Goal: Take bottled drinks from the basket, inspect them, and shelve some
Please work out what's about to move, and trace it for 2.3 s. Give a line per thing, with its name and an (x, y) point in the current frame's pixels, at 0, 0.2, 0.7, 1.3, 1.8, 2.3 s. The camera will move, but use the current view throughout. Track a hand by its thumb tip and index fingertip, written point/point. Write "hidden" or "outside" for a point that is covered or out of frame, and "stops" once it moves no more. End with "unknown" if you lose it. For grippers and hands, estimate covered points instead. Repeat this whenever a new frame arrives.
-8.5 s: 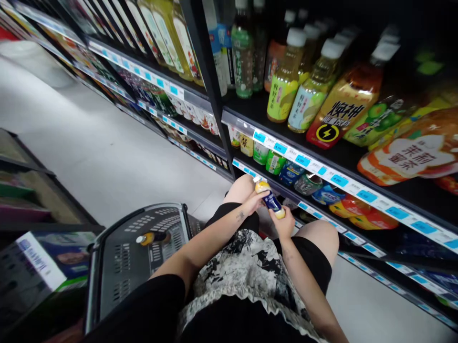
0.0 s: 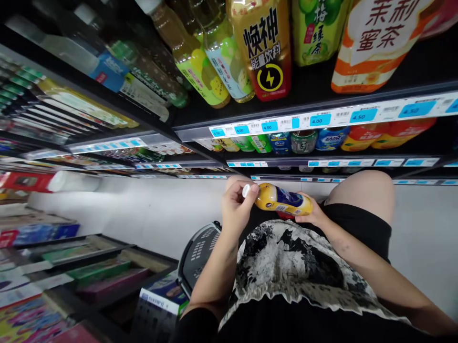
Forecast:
yellow drink bottle with navy label: (281, 199) (279, 191) (286, 179) (284, 176) (284, 176) (280, 173)
left hand: (256, 184)/(255, 191) (256, 178)/(255, 180) (272, 164)/(267, 161) (275, 160)/(271, 160) (275, 159)/(273, 161) (278, 158)/(265, 158)
right hand: (294, 221)/(292, 199) (296, 209)/(288, 198) (306, 187)/(287, 196) (294, 200)/(284, 191) (301, 186)/(286, 185) (290, 190)/(294, 173)

